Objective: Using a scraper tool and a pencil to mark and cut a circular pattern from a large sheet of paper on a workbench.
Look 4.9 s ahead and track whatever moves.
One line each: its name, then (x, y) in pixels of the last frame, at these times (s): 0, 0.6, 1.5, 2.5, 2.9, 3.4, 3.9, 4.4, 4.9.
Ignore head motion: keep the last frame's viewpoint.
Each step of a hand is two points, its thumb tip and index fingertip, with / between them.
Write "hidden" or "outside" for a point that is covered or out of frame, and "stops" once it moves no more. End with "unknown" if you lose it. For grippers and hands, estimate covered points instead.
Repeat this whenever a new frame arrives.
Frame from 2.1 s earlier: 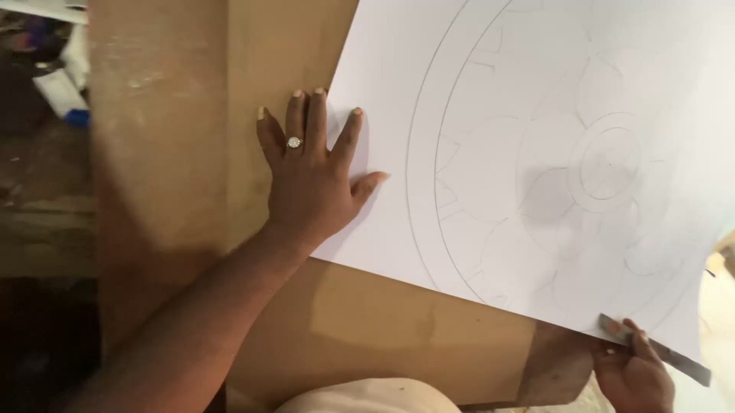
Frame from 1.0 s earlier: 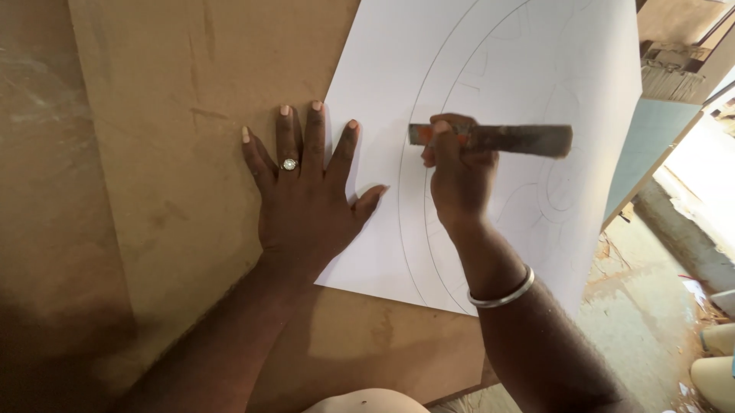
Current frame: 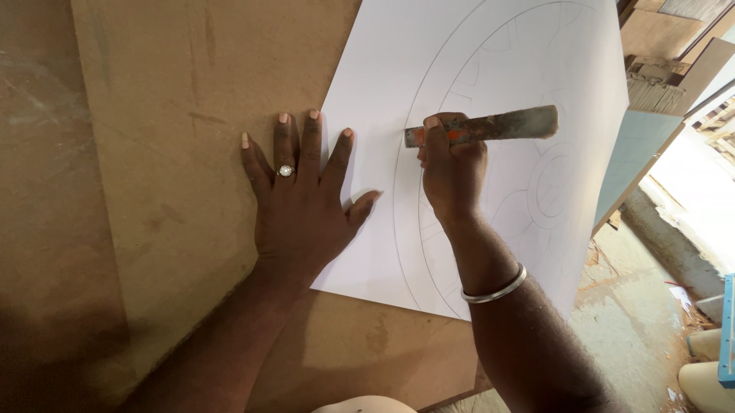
flat metal scraper blade: (482, 128) (481, 118) (480, 115) (474, 108) (475, 109) (473, 108) (471, 112) (469, 114) (466, 120)
right hand: (433, 121)/(425, 132) (430, 119)/(419, 128) (427, 117)/(416, 128) (424, 121)/(413, 133) (424, 123)/(413, 134) (422, 122)/(411, 135) (422, 127)/(410, 139) (420, 131)/(409, 141) (416, 136)/(407, 148)

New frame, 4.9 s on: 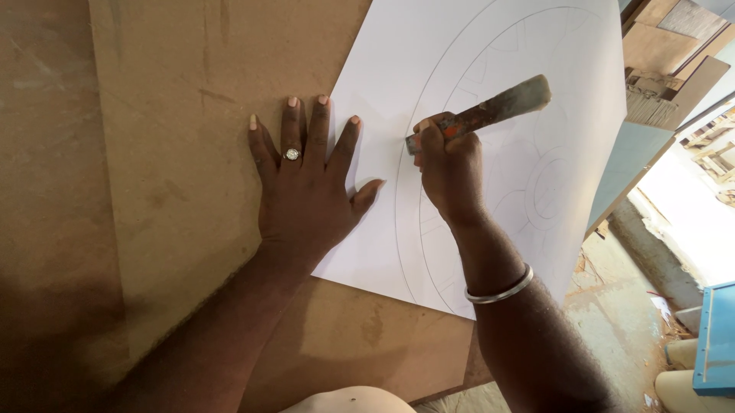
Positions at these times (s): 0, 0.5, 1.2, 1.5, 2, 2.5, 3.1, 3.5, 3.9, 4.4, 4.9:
flat metal scraper blade: (479, 117) (478, 121) (474, 132) (474, 135) (470, 145) (466, 155) (463, 170) (460, 182) (459, 190) (456, 201) (452, 212)
right hand: (427, 130)/(416, 141) (427, 133)/(416, 142) (427, 145)/(414, 151) (427, 149)/(414, 155) (423, 156)/(412, 161) (420, 166)/(409, 173) (413, 178)/(406, 188) (409, 190)/(405, 199) (407, 196)/(403, 206) (407, 207)/(404, 218) (407, 222)/(403, 228)

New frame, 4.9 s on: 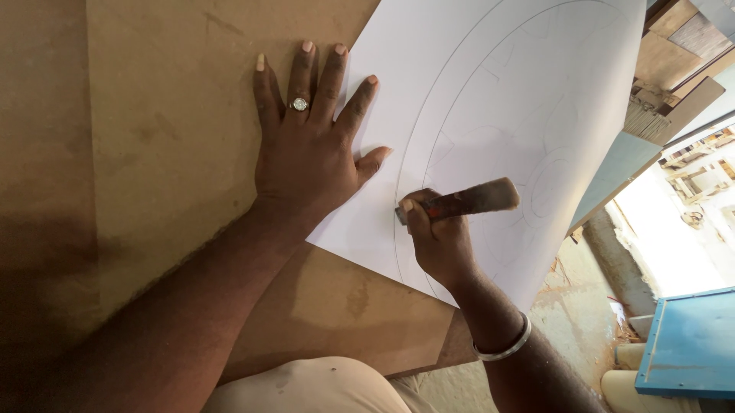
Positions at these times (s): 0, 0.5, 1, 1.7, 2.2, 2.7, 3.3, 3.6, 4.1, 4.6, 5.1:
flat metal scraper blade: (457, 203) (455, 213) (454, 223) (455, 235) (454, 244) (452, 253) (451, 261) (450, 265) (450, 272) (449, 278) (448, 282)
left hand: (384, 155)/(369, 81) (383, 154)/(369, 78) (382, 154)/(369, 79) (384, 149)/(366, 79) (381, 151)/(365, 78) (375, 148)/(360, 76) (374, 146)/(353, 75) (373, 147)/(352, 73) (370, 144)/(353, 65) stops
right hand: (410, 205)/(405, 211) (407, 215)/(403, 221) (406, 226)/(402, 229) (407, 237)/(403, 241) (406, 245)/(404, 248) (405, 254)/(403, 255) (404, 261)/(401, 261) (402, 265)/(402, 267) (403, 269)/(402, 271) (404, 278)/(403, 277) (405, 280)/(405, 280)

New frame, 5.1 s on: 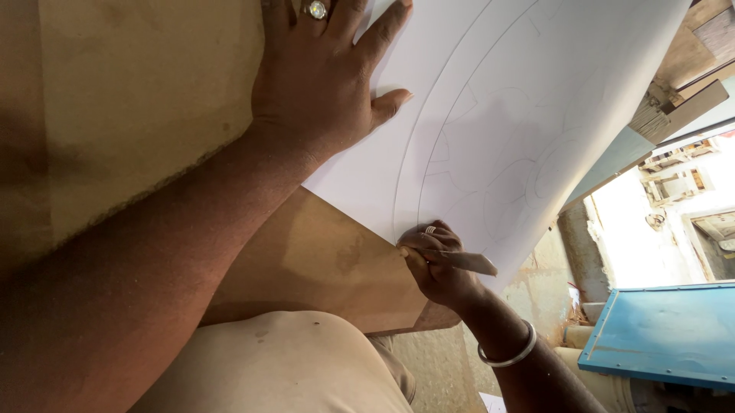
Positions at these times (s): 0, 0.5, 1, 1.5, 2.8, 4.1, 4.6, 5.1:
large white paper sheet with circular drawing: (505, 94) (505, 94) (569, 93) (559, 96) (491, 64) (545, 123) (569, 113) (569, 113)
flat metal scraper blade: (448, 257) (465, 265) (467, 252) (449, 252) (511, 185) hidden outside outside
left hand: (398, 96)/outside (405, 111)/(408, 21) (387, 134)/(375, 51) (380, 100)/(343, 20) unknown
right hand: (404, 248)/(403, 248) (416, 251)/(409, 248) (457, 220)/(463, 200) (449, 207)/(455, 192) (519, 134)/(521, 114) unknown

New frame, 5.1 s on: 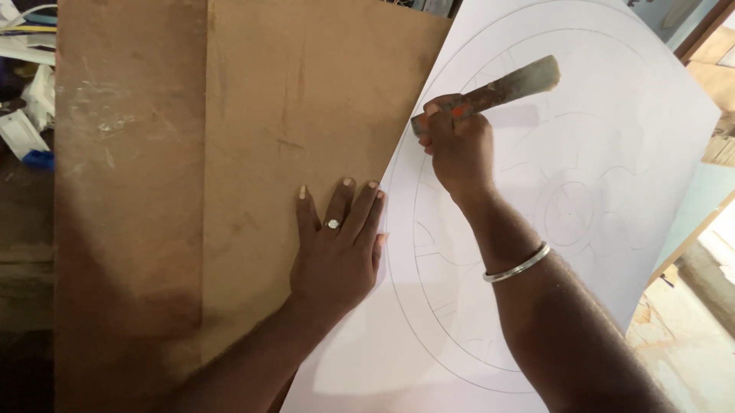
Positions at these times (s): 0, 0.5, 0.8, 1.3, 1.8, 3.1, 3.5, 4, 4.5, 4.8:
flat metal scraper blade: (487, 98) (490, 106) (491, 105) (483, 92) (479, 98) (479, 109) (477, 112) (474, 115) (472, 118) (471, 120)
right hand: (434, 106)/(425, 115) (440, 112)/(429, 118) (440, 110)/(428, 116) (435, 107)/(425, 116) (433, 117)/(422, 123) (432, 129)/(421, 135) (430, 130)/(419, 134) (427, 132)/(416, 138) (427, 138)/(416, 143) (426, 139)/(414, 144)

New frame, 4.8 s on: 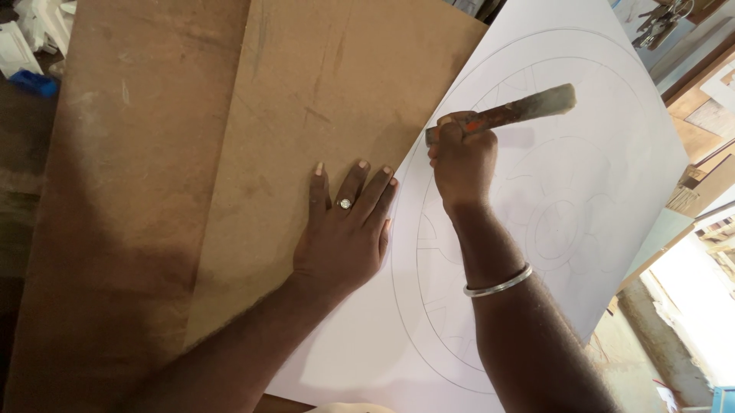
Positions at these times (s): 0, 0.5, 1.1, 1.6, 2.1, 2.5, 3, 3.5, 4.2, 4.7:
flat metal scraper blade: (502, 115) (499, 118) (495, 126) (490, 132) (485, 141) (483, 147) (478, 155) (473, 163) (466, 179) (461, 191)
right hand: (450, 125)/(437, 128) (448, 127)/(435, 131) (446, 136)/(432, 139) (439, 140)/(428, 147) (435, 150)/(424, 156) (433, 156)/(423, 162) (429, 164)/(418, 171) (425, 173)/(414, 183) (420, 187)/(409, 195) (416, 199)/(406, 207)

